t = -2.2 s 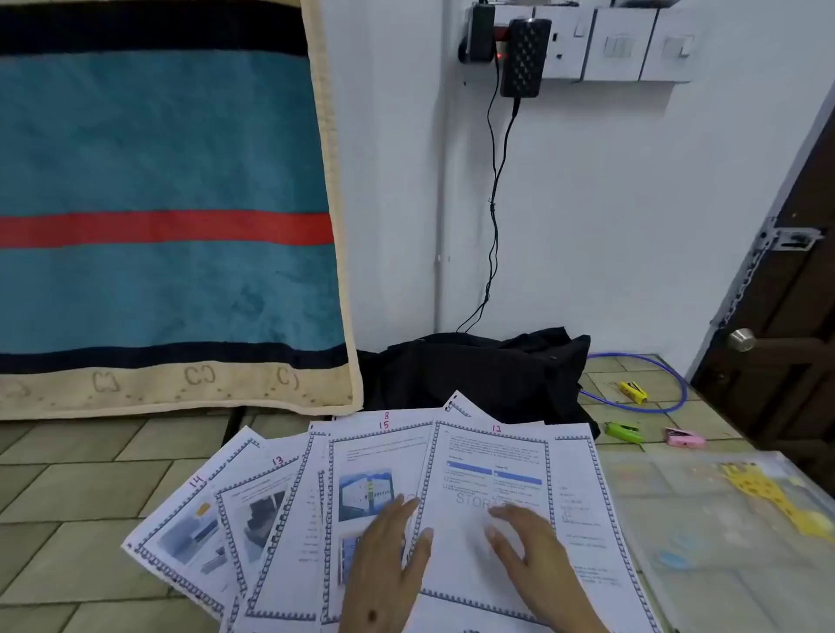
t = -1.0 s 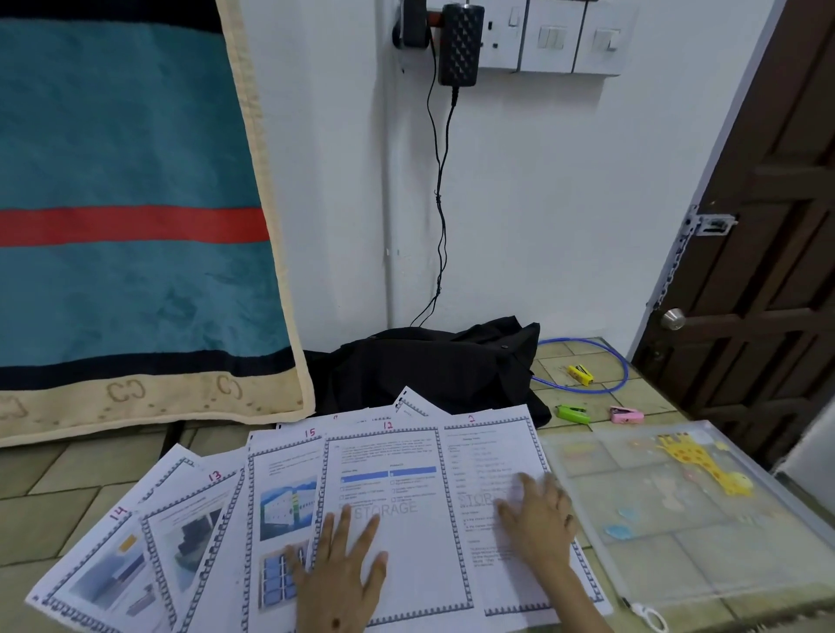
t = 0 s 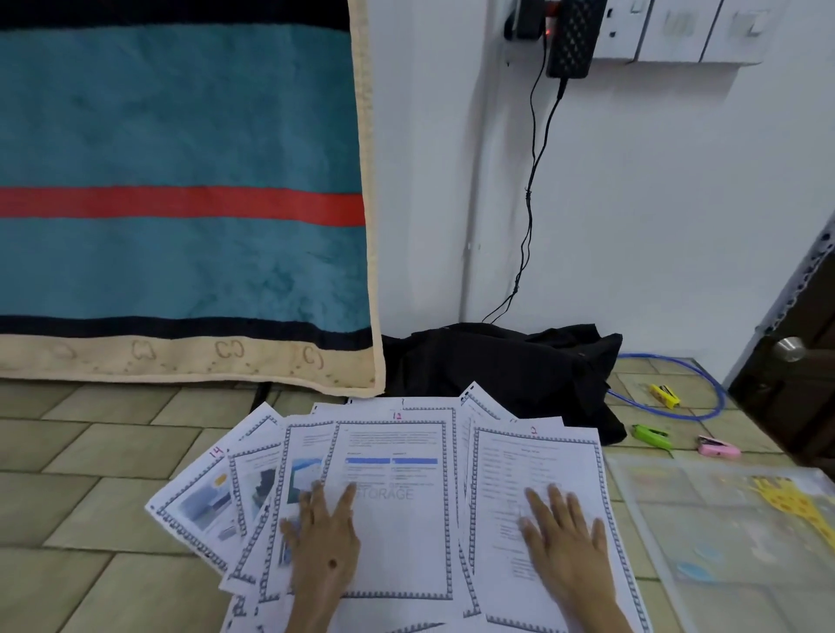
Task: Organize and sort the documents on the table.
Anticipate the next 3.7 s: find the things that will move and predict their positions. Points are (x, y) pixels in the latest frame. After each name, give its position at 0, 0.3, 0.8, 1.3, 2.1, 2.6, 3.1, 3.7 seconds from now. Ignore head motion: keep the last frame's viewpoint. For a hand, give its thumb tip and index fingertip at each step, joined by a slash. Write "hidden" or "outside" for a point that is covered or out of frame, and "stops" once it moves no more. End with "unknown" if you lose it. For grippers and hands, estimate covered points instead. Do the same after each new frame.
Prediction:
page 12, sheet with blue table: (385, 502) (390, 508) (307, 538) (324, 532) (319, 523) stops
page 2, bordered text sheet: (541, 522) (547, 528) (539, 526) (589, 516) (589, 516) (559, 529) (606, 539) (605, 505)
page 1, bordered text sheet: hidden hidden hidden hidden hidden hidden (565, 441) (569, 484)
page 3, bordered text sheet: hidden hidden (435, 543) (444, 548) (435, 525) (435, 525) (470, 461) (470, 461)
left hand: (347, 506)/(346, 475) (353, 519)/(315, 470) (358, 490)/(344, 460) (426, 520)/(422, 488) (430, 508)/(415, 466) (428, 510)/(444, 503) (478, 520)/(487, 420) (467, 505)/(483, 480)
right hand: (532, 524)/(531, 481) (499, 514)/(501, 470) (470, 542)/(465, 486) (484, 533)/(484, 506) (463, 512)/(455, 475) (538, 505)/(551, 478) (576, 537)/(565, 518) (565, 471)/(565, 464)

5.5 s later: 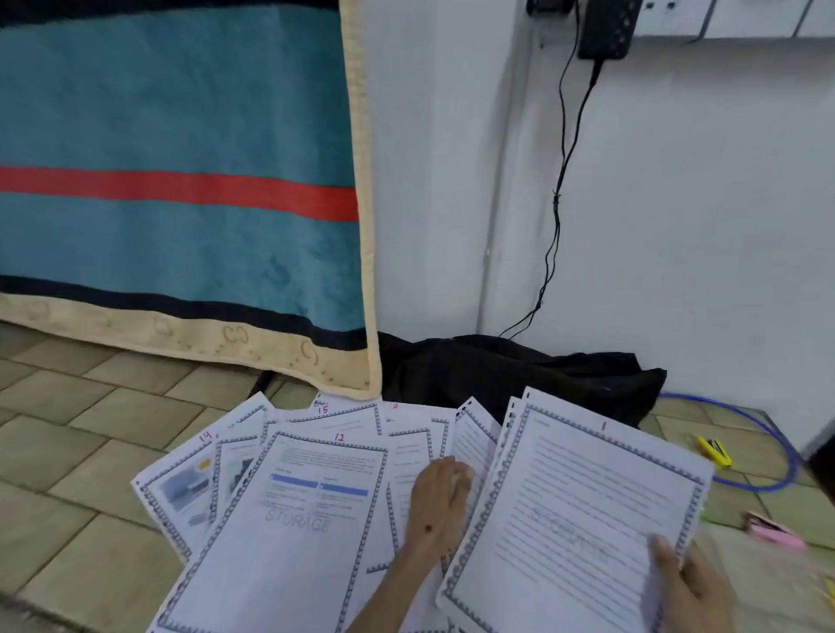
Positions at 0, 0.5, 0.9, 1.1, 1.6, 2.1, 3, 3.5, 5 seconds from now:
page 12, sheet with blue table: (290, 529) (314, 537) (315, 542) (316, 544) (326, 540) (353, 548) (349, 569) (345, 535) (270, 500)
page 1, bordered text sheet: (581, 535) (583, 547) (585, 556) (586, 561) (593, 594) stops
page 3, bordered text sheet: (407, 476) (407, 476) (407, 476) (407, 476) (407, 476) (407, 476) (407, 476) (407, 476) (364, 515)
page 15, sheet with two blue pictures: (333, 424) (333, 424) (333, 424) (333, 424) (339, 421) (271, 466) (257, 507) (240, 513) (232, 478)
left hand: (474, 466)/(469, 466) (446, 504)/(431, 510) unknown

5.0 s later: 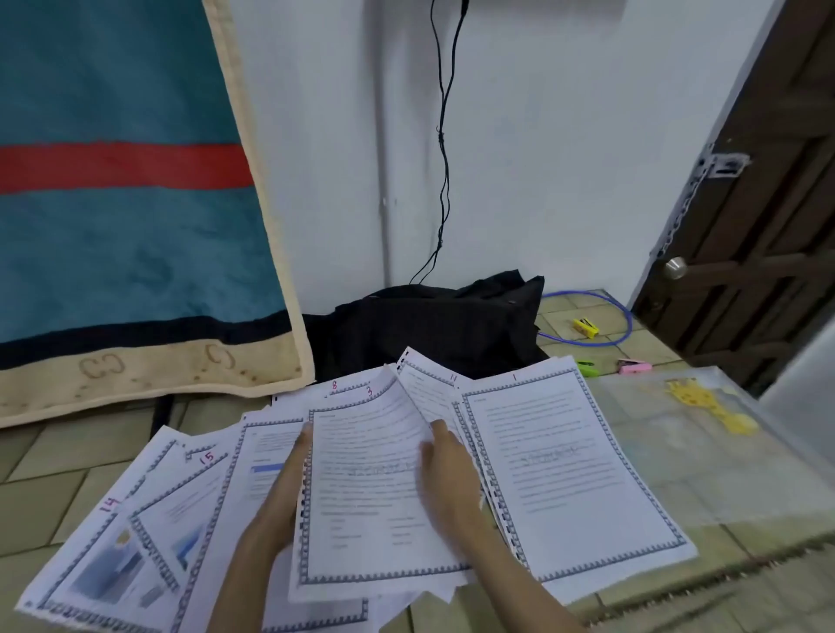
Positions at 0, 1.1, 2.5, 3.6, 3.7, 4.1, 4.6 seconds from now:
page 12, sheet with blue table: (248, 522) (248, 522) (268, 527) (169, 526) (166, 522) (267, 557) (289, 542)
page 1, bordered text sheet: (561, 467) (552, 395) (555, 464) stops
page 15, sheet with two blue pictures: (183, 522) (183, 522) (183, 522) (322, 526) (348, 514) (396, 463) (418, 487)
page 6, bordered text sheet: hidden hidden hidden hidden (272, 437) (272, 437) (239, 516)
left hand: (318, 425)/(346, 432) (330, 471)/(330, 461) (379, 474)/(362, 447) (105, 537)/(93, 534) (106, 532)/(91, 528) (242, 498)/(240, 483) (233, 488)/(223, 493)
right hand: (427, 436)/(427, 436) (567, 350)/(573, 357) (590, 454)/(619, 420) (372, 470)/(384, 469) (404, 457)/(416, 450) (437, 454)/(424, 418) (331, 485)/(342, 459)

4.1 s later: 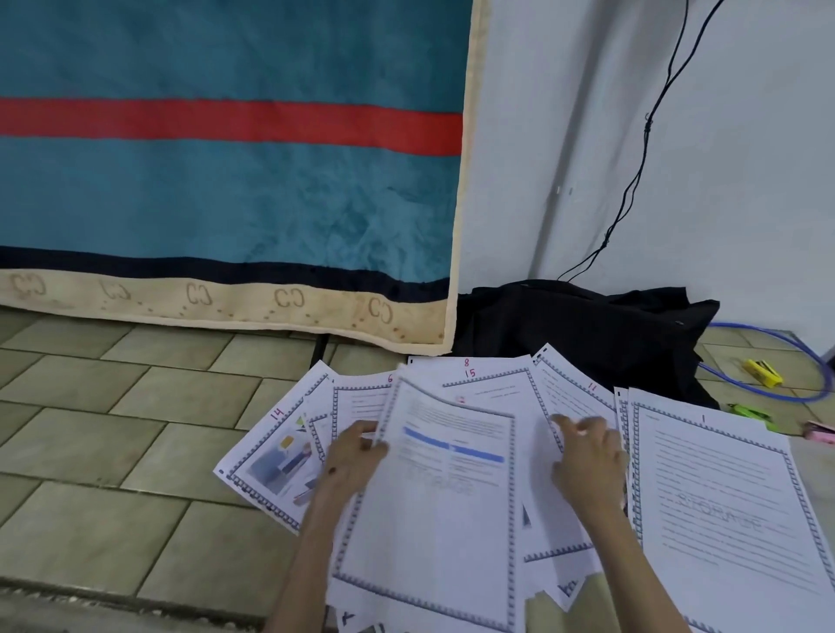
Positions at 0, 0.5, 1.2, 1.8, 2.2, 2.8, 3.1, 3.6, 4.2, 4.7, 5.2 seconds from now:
page 12, sheet with blue table: (437, 502) (469, 498) (483, 542) stops
page 1, bordered text sheet: (724, 522) (724, 522) (724, 522) (724, 522) (724, 522) (724, 522) (724, 522) (724, 522) (724, 522) (724, 532) (814, 460)
page 15, sheet with two blue pictures: (535, 457) (569, 488) stops
page 6, bordered text sheet: (359, 411) (372, 456) (447, 470) (453, 472) (469, 473) (491, 475) (473, 476) (378, 456) stops
page 13, sheet with dark device photos: hidden hidden (374, 483) (383, 479) (436, 475) (474, 476) (456, 477) hidden hidden hidden hidden
page 4, sheet with hard drive diagram: hidden hidden hidden hidden (374, 461) (398, 482) (408, 497) (285, 342) (499, 452) (519, 474) (522, 474)
left hand: (384, 442)/(381, 428) (377, 431)/(364, 432) (391, 439)/(397, 422) (330, 442)/(362, 441) (408, 448)/(414, 417) (362, 452)/(355, 444) (399, 436)/(403, 419) (223, 287)/(247, 259) (445, 414)/(450, 410) (468, 437)/(468, 431) (470, 438)/(477, 429)
right hand: (569, 461)/(559, 420) (466, 457)/(469, 435) (451, 434)/(461, 454) (460, 446)/(444, 426) (444, 430)/(456, 448) (521, 442)/(516, 394) (480, 406)/(467, 406) (430, 479)/(436, 455) (705, 465)/(691, 445) (732, 532)/(817, 551) (810, 413)/(809, 390)

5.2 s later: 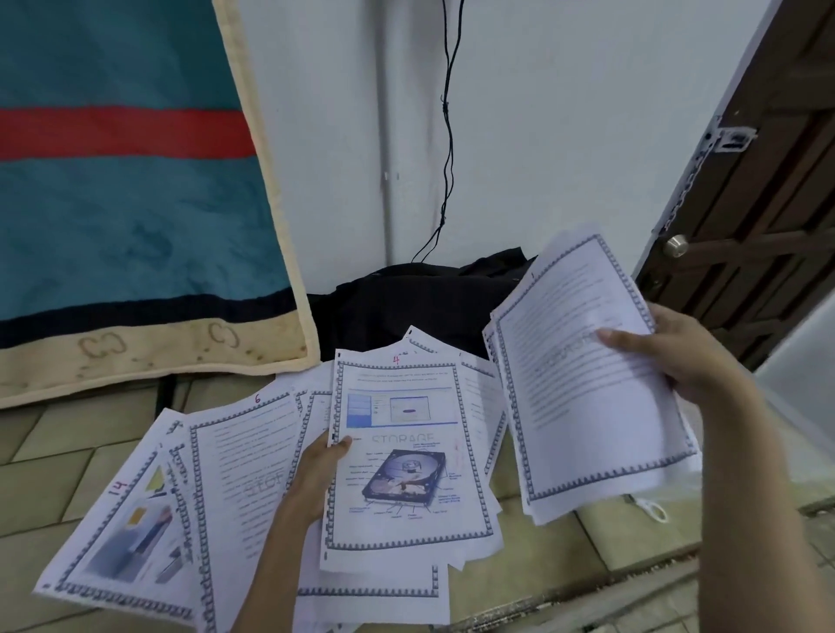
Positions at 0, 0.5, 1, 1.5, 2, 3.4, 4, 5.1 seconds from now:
page 12, sheet with blue table: (365, 587) (365, 587) (365, 587) (365, 587) (365, 587) (306, 496) (374, 480) (361, 480)
page 1, bordered text sheet: (590, 376) (439, 421) (417, 442) (570, 439) (582, 442) (577, 433) stops
page 15, sheet with two blue pictures: (432, 462) (432, 462) (432, 462) (432, 462) (432, 462) (346, 464) (341, 488) (341, 488)
page 4, sheet with hard drive diagram: (404, 457) (338, 476) hidden hidden hidden hidden hidden hidden
left hand: (350, 439)/(357, 427) (324, 413)/(358, 426) (378, 437)/(369, 413) (406, 421)/(398, 394) (419, 430)/(398, 403) (233, 474)/(232, 464) (271, 472)/(269, 451) (188, 473)/(175, 487)
right hand: (589, 337)/(592, 316) (471, 409)/(473, 399) (450, 410)/(475, 388) (608, 412)/(616, 403) (626, 424)/(614, 414) (401, 423)/(410, 424) (386, 433)/(379, 387) (235, 533)/(266, 474)

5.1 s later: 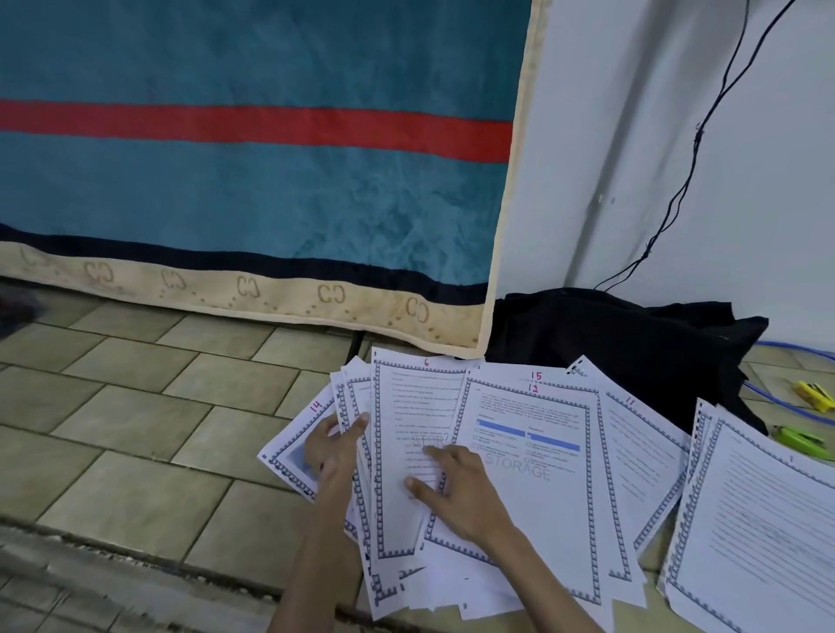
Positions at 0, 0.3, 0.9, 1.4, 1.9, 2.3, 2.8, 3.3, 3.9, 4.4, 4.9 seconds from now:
page 12, sheet with blue table: (519, 483) (531, 484) (555, 492) (554, 494) (554, 494) (555, 506) (547, 588) stops
page 1, bordered text sheet: (770, 535) (770, 535) (770, 535) (770, 535) (770, 535) (770, 535) (770, 535) (770, 535) (770, 535) (782, 562) outside
page 6, bordered text sheet: (415, 450) (425, 449) (446, 452) (456, 468) stops
page 13, sheet with dark device photos: (361, 450) (372, 448) (376, 465) (449, 452) (446, 464) (441, 449) (389, 428) stops
page 5, bordered text sheet: hidden hidden (366, 427) (366, 427) (385, 472) (378, 468) (339, 308) (578, 348) (724, 494) (710, 489) (706, 487)
left hand: (369, 415)/(353, 422) (376, 402)/(376, 415) (334, 423)/(312, 408) (431, 408)/(447, 417) (351, 439)/(319, 425) (345, 402)/(346, 398) (281, 248)/(280, 232) (447, 267)/(450, 258) (561, 442)/(560, 421) (556, 445)/(544, 427) (553, 444)/(547, 427)
right hand: (414, 479)/(424, 442) (401, 478)/(406, 429) (413, 501)/(422, 444) (448, 440)/(443, 429) (430, 461)/(471, 401) (420, 469)/(422, 436) (420, 496)/(418, 443) (577, 402)/(558, 396) (753, 512)/(750, 510) (813, 576)/outside outside

